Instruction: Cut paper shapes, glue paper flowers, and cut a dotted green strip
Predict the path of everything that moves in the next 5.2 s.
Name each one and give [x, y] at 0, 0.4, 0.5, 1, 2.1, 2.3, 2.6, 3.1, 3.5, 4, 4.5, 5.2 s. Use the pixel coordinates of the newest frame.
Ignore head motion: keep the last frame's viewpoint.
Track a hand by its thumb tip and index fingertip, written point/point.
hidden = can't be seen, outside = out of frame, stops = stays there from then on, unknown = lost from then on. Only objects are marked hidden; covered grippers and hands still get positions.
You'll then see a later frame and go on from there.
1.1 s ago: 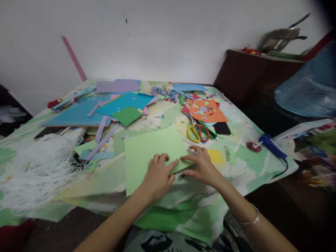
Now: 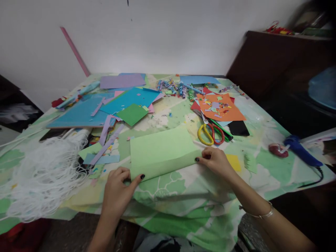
left hand: [142, 173]/[132, 185] [140, 173]/[131, 184] [139, 173]/[132, 184] [137, 173]/[133, 183] [132, 176]/[128, 177] [131, 177]/[129, 171] [137, 174]/[141, 167] [180, 188]/[177, 164] [182, 190]/[178, 166] [184, 194]/[176, 168] [174, 197]/[166, 173] [166, 173]/[165, 176]
right hand: [197, 158]/[204, 162] [197, 157]/[202, 162] [197, 157]/[201, 161] [196, 156]/[202, 161] [195, 156]/[202, 161] [195, 156]/[204, 161] [195, 156]/[204, 161] [195, 156]/[204, 162] [195, 159]/[193, 157] [185, 181]/[177, 170] [195, 172]/[190, 165] [176, 170]/[175, 173]

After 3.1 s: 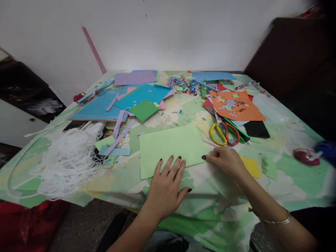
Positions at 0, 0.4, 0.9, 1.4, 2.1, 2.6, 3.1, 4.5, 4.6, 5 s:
light green paper sheet: [172, 150] [170, 150] [170, 151] [171, 150] [171, 151] [170, 150] [170, 151] [184, 142] stops
left hand: [188, 187]/[186, 163] [190, 189]/[188, 164] [192, 193]/[185, 167] [182, 195]/[175, 171] [175, 170]/[173, 173] [172, 171]/[172, 174] [157, 175]/[159, 179] [178, 163]/[177, 161] [193, 166]/[192, 165] [199, 161]/[195, 168]
right hand: [206, 156]/[216, 163] [206, 159]/[204, 157] [194, 180]/[186, 168] [205, 172]/[199, 165] [186, 168]/[184, 171] [188, 170]/[186, 170] [200, 166]/[201, 167] [223, 162]/[226, 163] stops

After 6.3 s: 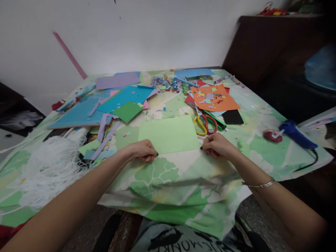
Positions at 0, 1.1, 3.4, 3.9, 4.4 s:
light green paper sheet: [169, 135] [167, 136] hidden [151, 154] [146, 156]
light blue rolled paper tube: [187, 82] [187, 82] [181, 63] [200, 45] [184, 141]
left hand: [157, 156]/[153, 161] [136, 159]/[129, 165] unknown
right hand: [204, 149]/[206, 149] [203, 149]/[206, 149] [187, 72]/[190, 70] [205, 68]/[205, 67] [186, 148]/[186, 147]

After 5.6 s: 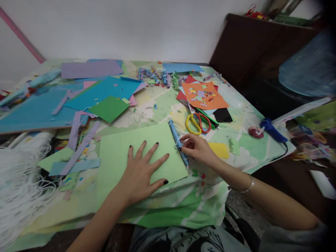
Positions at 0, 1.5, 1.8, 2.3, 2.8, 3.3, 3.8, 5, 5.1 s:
light blue rolled paper tube: [178, 143] [178, 144] [178, 142] [177, 140] [177, 140] [179, 142] [180, 142] [198, 131] [187, 136]
left hand: [164, 178]/[169, 155] [160, 171]/[167, 146] [172, 162]/[170, 131] [172, 163]/[170, 131] [171, 162]/[171, 135] [176, 171]/[174, 142] unknown
right hand: [181, 149]/[181, 142] [181, 150]/[180, 143] [181, 150]/[179, 143] [181, 149]/[180, 143] [181, 150]/[180, 142] [181, 150]/[179, 142] [183, 149]/[180, 143] [203, 142]/[201, 132] [194, 146]/[192, 137]

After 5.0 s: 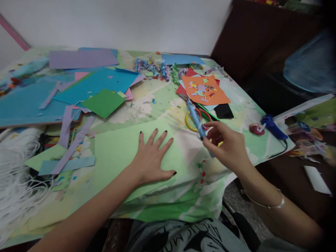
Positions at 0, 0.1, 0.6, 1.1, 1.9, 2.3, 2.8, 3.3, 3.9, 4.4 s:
light green paper sheet: [138, 159] [138, 159] [138, 160] [137, 160] [137, 159] [137, 160] [137, 160] [141, 161] [139, 157] [145, 149]
light blue rolled paper tube: [200, 128] [188, 134] [178, 139] [177, 138] [178, 140] [178, 140] [178, 140] [189, 97] [178, 72] [178, 72]
right hand: [203, 139]/[202, 129] [194, 143]/[192, 134] [184, 147]/[179, 137] [181, 146]/[178, 138] [180, 146]/[177, 138] [180, 146]/[177, 138] [180, 146]/[177, 138] [190, 95]/[189, 90] [179, 132]/[177, 130] [185, 164]/[178, 166]

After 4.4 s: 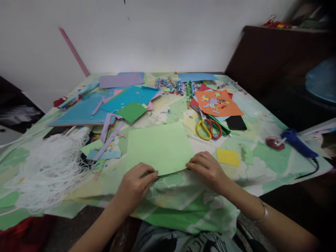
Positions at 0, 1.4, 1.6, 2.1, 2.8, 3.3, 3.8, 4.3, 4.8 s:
left hand: [156, 176]/[160, 176] [149, 163]/[142, 171] [148, 163]/[142, 171] [148, 164]/[142, 170] [139, 164]/[135, 167] [136, 166]/[135, 168] [135, 165]/[133, 165] [157, 171]/[161, 164] [184, 190]/[171, 161]
right hand: [193, 166]/[186, 167] [191, 154]/[197, 157] [192, 153]/[198, 157] [191, 152]/[198, 157] [193, 152]/[200, 155] [193, 152]/[200, 156] [193, 153]/[200, 156] [193, 152]/[198, 153] [194, 152]/[197, 152]

